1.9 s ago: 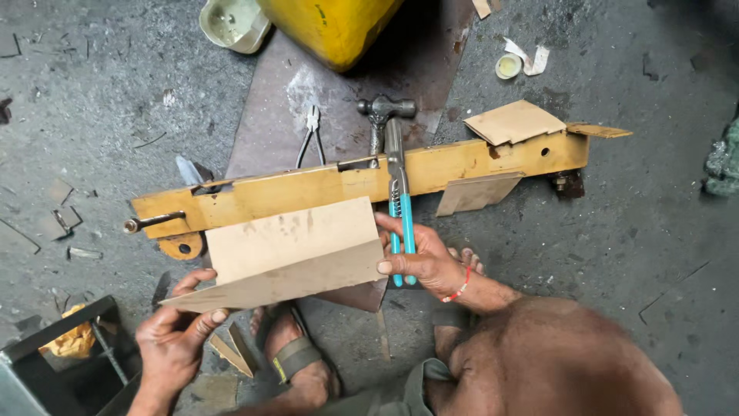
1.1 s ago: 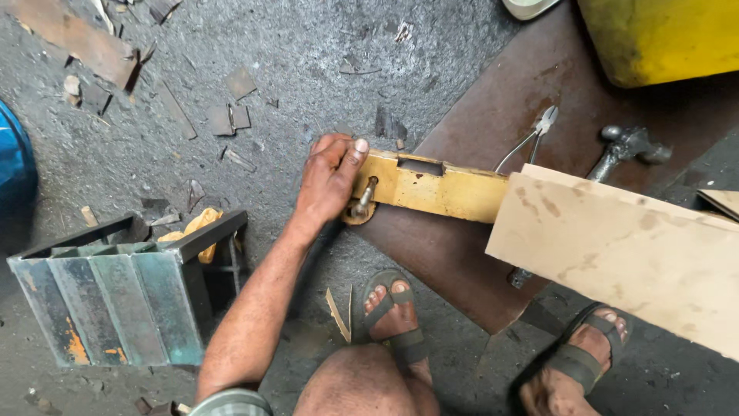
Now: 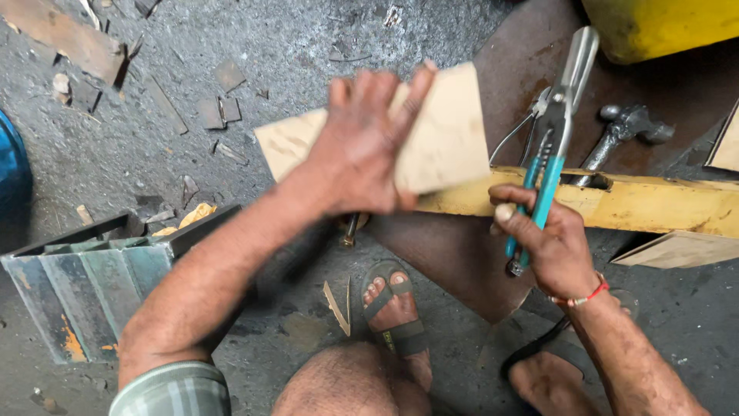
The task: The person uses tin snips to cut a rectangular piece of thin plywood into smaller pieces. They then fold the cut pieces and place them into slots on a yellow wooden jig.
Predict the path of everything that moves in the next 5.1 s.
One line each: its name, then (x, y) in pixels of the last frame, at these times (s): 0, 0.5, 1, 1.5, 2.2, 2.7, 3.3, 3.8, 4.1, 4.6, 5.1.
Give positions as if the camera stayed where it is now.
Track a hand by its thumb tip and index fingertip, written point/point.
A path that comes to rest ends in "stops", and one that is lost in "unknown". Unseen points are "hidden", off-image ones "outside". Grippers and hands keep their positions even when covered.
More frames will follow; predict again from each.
tin snips with turquoise handles: (551, 144) (451, 244) (456, 232) (454, 231) (451, 234) (454, 233) (457, 230) (450, 231) (448, 228) (447, 237) (453, 234)
thin tan plywood sheets: (375, 141) (351, 124) (364, 133) (377, 147) (377, 150) (380, 151) (387, 158) (388, 158) (391, 159) (396, 171) (397, 180)
left hand: (410, 198)/(426, 62) (400, 166)/(393, 62) (407, 174)/(410, 73) (435, 199)/(427, 92) (441, 192)/(427, 94) (443, 191)/(434, 96) (441, 218)/(443, 106) (449, 212)/(438, 105) (451, 213)/(436, 107) (459, 222)/(441, 116) (460, 234)/(445, 124)
right hand: (502, 217)/(494, 201) (450, 317)/(435, 295) (449, 313)/(432, 287) (443, 307)/(427, 280) (439, 315)/(420, 286) (446, 306)/(435, 300) (445, 309)/(438, 302) (441, 294)/(439, 297) (445, 297)/(439, 293) (446, 297)/(444, 300) (450, 295)/(449, 300)

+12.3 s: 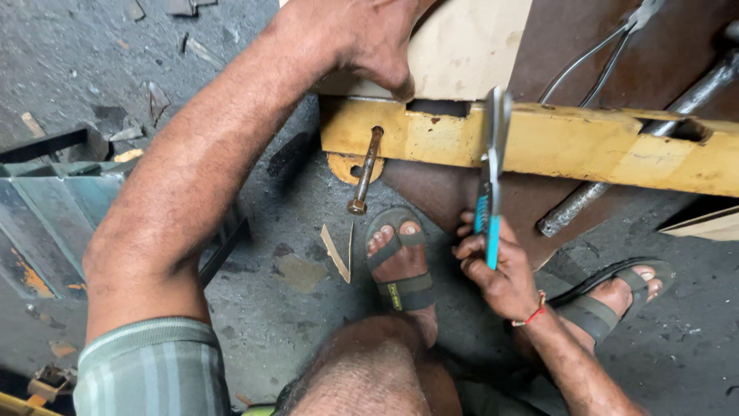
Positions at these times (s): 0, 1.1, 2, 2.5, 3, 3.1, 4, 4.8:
tin snips with turquoise handles: (491, 179) (467, 179) (464, 176) (466, 179) (466, 184) stops
thin tan plywood sheets: (421, 40) (458, 67) hidden hidden (446, 67) (445, 70) (441, 75) (444, 94)
left hand: (394, 92)/(429, 2) (448, 112)/(459, 46) unknown
right hand: (469, 265)/(462, 255) (447, 270)/(438, 252) (452, 268)/(439, 252) (449, 269)/(438, 252) (449, 275)/(436, 256) (449, 277)/(436, 258) (454, 262)/(445, 257) (452, 259)/(446, 261)

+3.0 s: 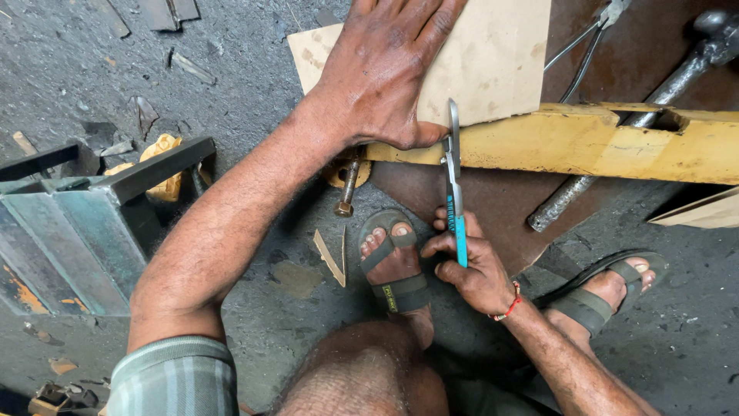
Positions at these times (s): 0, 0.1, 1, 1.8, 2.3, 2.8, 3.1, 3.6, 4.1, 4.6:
thin tan plywood sheets: (424, 67) (423, 70) (420, 76) (424, 94) (430, 97) (435, 96) (433, 108) (436, 129) (439, 124) (418, 11)
left hand: (433, 127)/outside (432, 127)/outside (421, 124)/outside (424, 137)/(441, 15) (430, 146)/(442, 15) (436, 153)/(444, 10) (436, 163)/(441, 18) (438, 181)/(438, 46) (443, 182)/(434, 20) (417, 118)/outside
right hand: (442, 274)/(428, 255) (442, 276)/(428, 257) (446, 261)/(438, 256) (445, 258)/(439, 260) (445, 257)/(440, 256) (446, 255)/(443, 258) (449, 258)/(445, 260) (447, 257)/(444, 260) (444, 247)/(442, 251) (451, 262)/(444, 259)

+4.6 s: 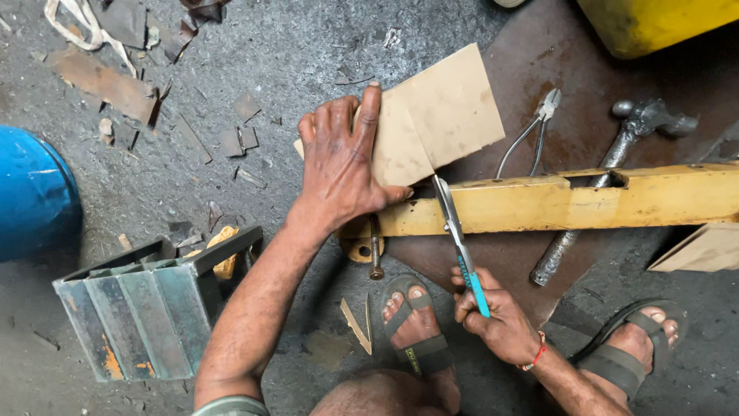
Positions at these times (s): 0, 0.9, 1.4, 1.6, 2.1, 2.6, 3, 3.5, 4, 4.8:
tin snips with turquoise handles: (458, 243) (459, 248) (458, 253) (459, 253) (459, 253) (460, 254) (464, 256) (468, 255) (475, 254) (475, 240)
thin tan plywood sheets: (402, 129) (436, 146) (435, 153) (436, 153) (440, 156) (443, 173) (444, 183) (449, 192) (457, 202) (465, 210)
left hand: (414, 197)/(376, 87) (441, 217)/(415, 105) (441, 217)/(413, 109) (441, 216)/(416, 111) (443, 222)/(418, 113) (441, 243)/(424, 123) (441, 248)/(431, 134) (444, 256)/(434, 144) (462, 268)/(465, 142) (451, 265)/(471, 145)
right hand: (468, 322)/(461, 320) (470, 335)/(457, 325) (467, 343)/(451, 328) (467, 340)/(450, 326) (467, 332)/(454, 328) (463, 331)/(454, 327) (467, 329)/(460, 331) (471, 323)/(466, 326) (474, 317)/(468, 319) (481, 306)/(478, 312)

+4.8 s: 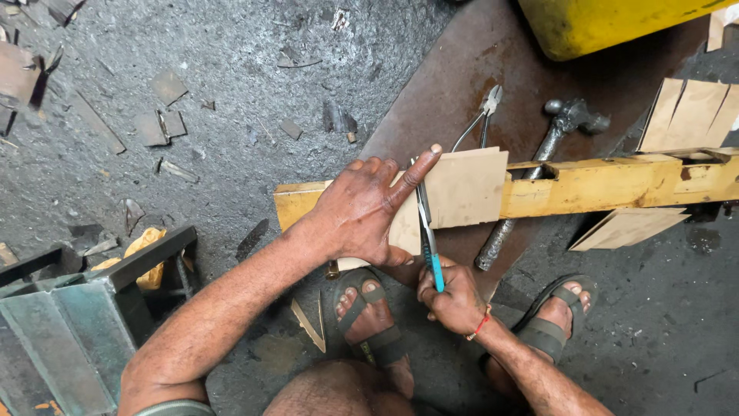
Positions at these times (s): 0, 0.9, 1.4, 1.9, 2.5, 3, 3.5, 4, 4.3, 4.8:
tin snips with turquoise handles: (426, 231) hidden hidden (516, 314) stops
thin tan plywood sheets: (418, 202) (438, 190) (438, 190) (438, 190) (468, 235) (477, 254) (465, 251) (454, 266) (449, 255) (431, 233)
square tan plywood offcut: hidden (285, 89) outside hidden hidden hidden hidden hidden hidden hidden
left hand: (404, 257)/(424, 137) (221, 113)/(157, 54) unknown

